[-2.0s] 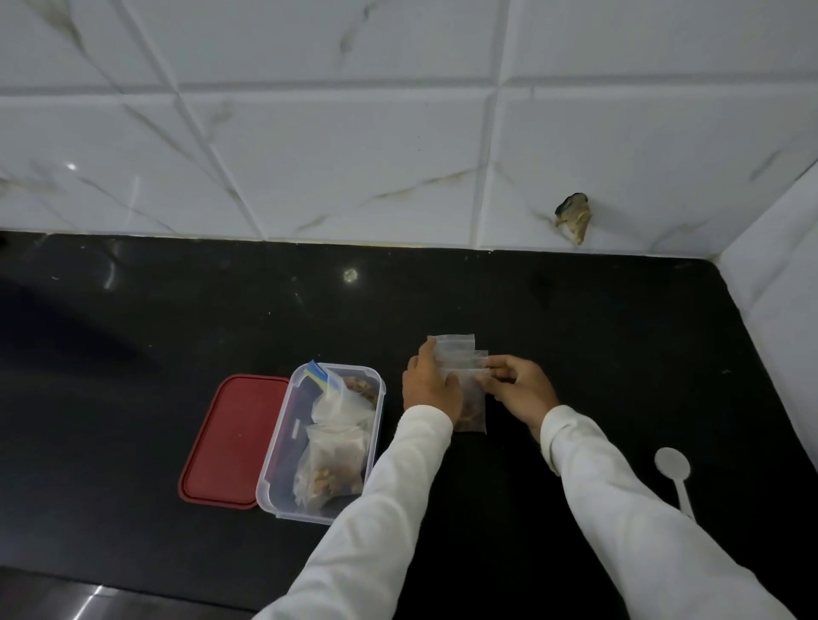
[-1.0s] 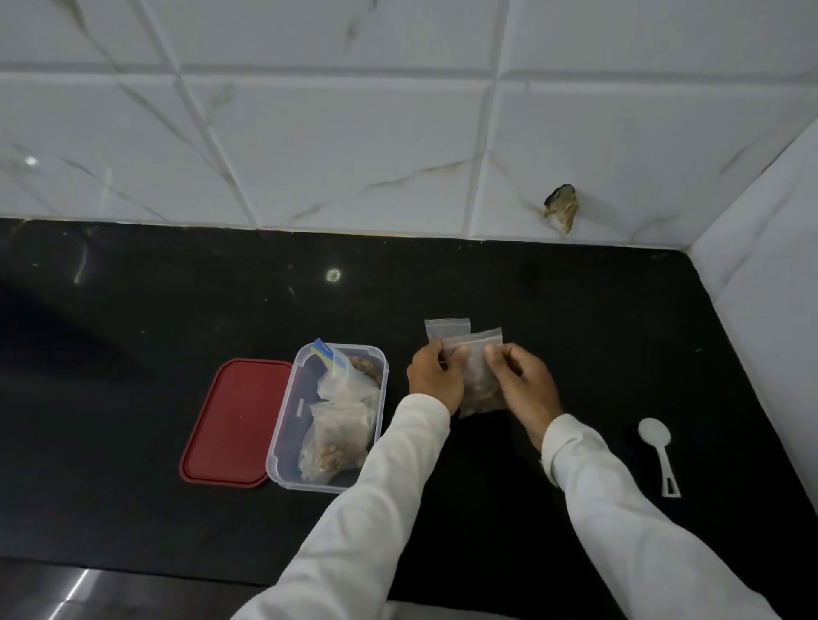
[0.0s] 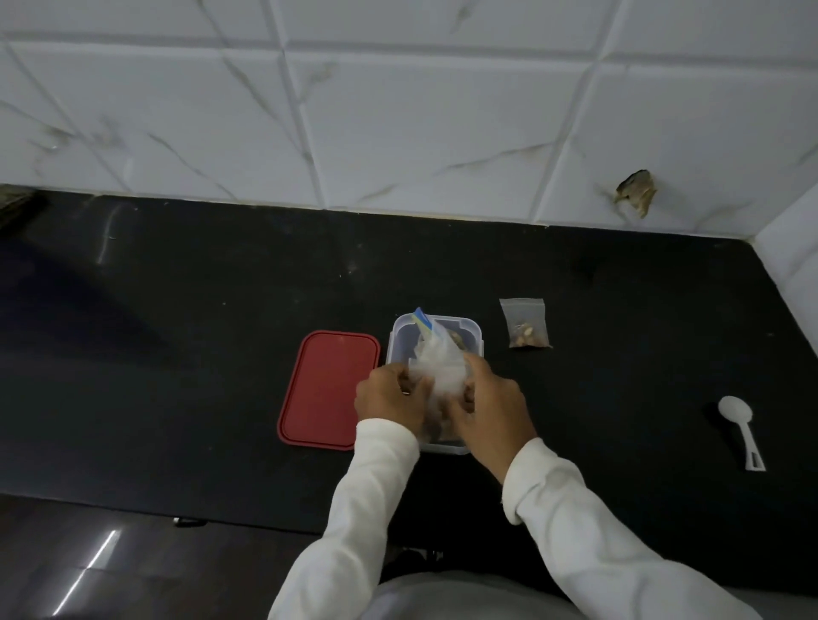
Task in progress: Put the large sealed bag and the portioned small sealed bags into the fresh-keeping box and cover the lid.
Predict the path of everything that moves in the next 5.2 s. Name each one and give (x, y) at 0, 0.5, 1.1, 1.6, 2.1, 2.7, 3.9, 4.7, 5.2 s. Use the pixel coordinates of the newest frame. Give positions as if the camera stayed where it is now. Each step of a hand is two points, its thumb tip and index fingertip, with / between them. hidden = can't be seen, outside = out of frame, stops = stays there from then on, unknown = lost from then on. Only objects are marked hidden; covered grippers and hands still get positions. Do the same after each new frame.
small clear zip bag of nuts: (525, 323) (525, 323) (525, 323) (525, 323) (525, 323) (524, 321) (553, 339) (439, 391) (439, 387)
left hand: (428, 379)/(421, 379) (426, 429)/(433, 406) (446, 437)/(445, 396) (467, 416)/(452, 370) (558, 345)/(543, 323) (525, 322)/(495, 309) (540, 319)/(542, 326) (429, 366)/(430, 369) (431, 416)/(442, 393)
right hand: (442, 393)/(457, 347) (445, 402)/(445, 384) (441, 432)/(438, 426) (475, 435)/(439, 376) (550, 353)/(540, 335) (542, 324)/(547, 311) (571, 319)/(563, 323) (451, 367)/(451, 369) (446, 412)/(442, 401)

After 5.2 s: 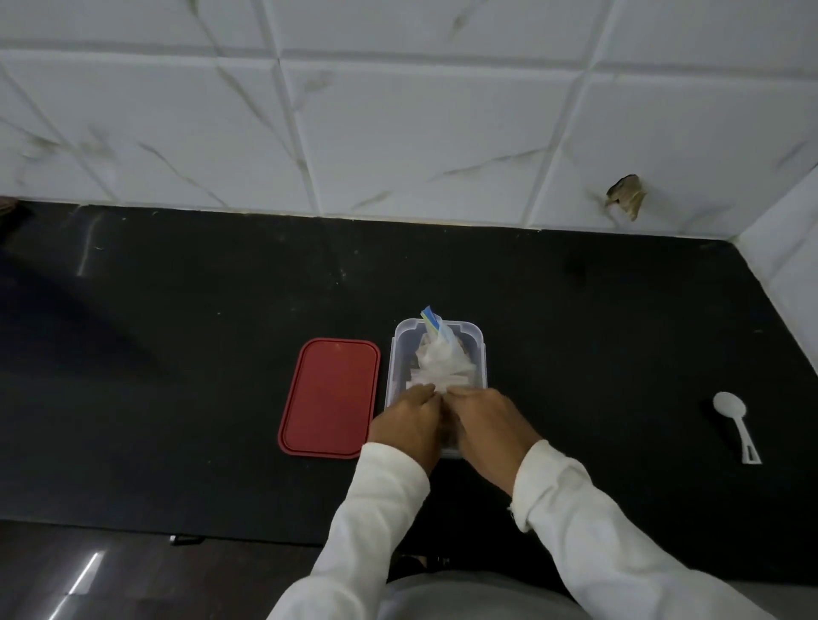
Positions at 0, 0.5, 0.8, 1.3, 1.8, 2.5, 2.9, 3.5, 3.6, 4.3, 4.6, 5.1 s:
small clear zip bag of nuts: (442, 391) (436, 391) (435, 388) (440, 408) (440, 408) hidden hidden hidden hidden hidden hidden hidden
red rectangular box lid: (330, 398) (330, 398) (330, 398) (330, 398) (331, 390) (396, 349) (439, 367) (437, 379) (437, 376) (440, 377) (439, 388) (439, 389)
left hand: (436, 420)/(445, 397) (439, 431)/(428, 387) (440, 420)/(429, 383) (303, 402)/(296, 378) (292, 406)/(287, 387) (414, 372)/(416, 351) (395, 343)/(387, 314) (389, 352)/(388, 312) (388, 346)/(390, 309) (388, 344)/(385, 309) (390, 353)/(385, 322) (402, 353)/(410, 310)
right hand: (451, 415)/(446, 405) (437, 439)/(441, 423) (443, 431)/(451, 422) (331, 420)/(339, 381) (301, 426)/(320, 409) (431, 328)/(428, 307) (480, 352)/(479, 326) (462, 361)/(476, 317) (466, 350)/(481, 312) (483, 343)/(480, 314) (478, 362)/(478, 321) (446, 353)/(470, 315)

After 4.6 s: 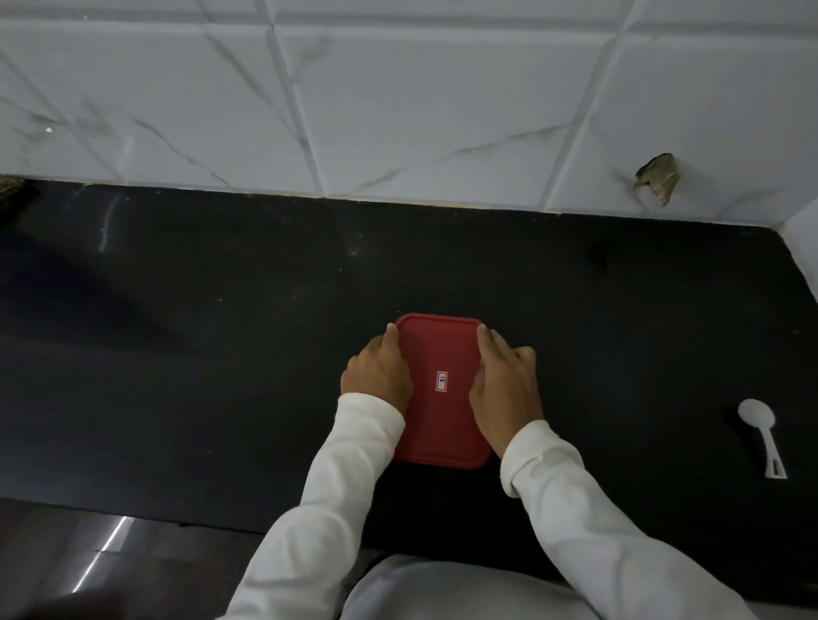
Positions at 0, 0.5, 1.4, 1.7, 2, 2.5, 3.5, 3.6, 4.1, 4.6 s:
white plastic measuring spoon: (764, 433) (764, 433) (764, 433) (764, 433) (764, 433) (764, 433) (764, 433) (765, 430) (661, 392) (535, 399)
left hand: (389, 351)/(386, 316) (403, 350)/(412, 304) (408, 314)/(421, 309) (432, 364)/(407, 327) (433, 364)/(409, 322) (438, 354)/(408, 308) (749, 434)/(732, 420) (751, 435)/(726, 423) (664, 404)/(659, 392) (532, 427)/(550, 403)
right hand: (483, 363)/(485, 319) (448, 353)/(476, 312) (437, 347)/(464, 308) (436, 374)/(467, 332) (428, 379)/(466, 333) (439, 361)/(468, 319) (774, 439)/(786, 434) (767, 439)/(771, 434) (659, 404)/(652, 392) (536, 410)/(532, 400)

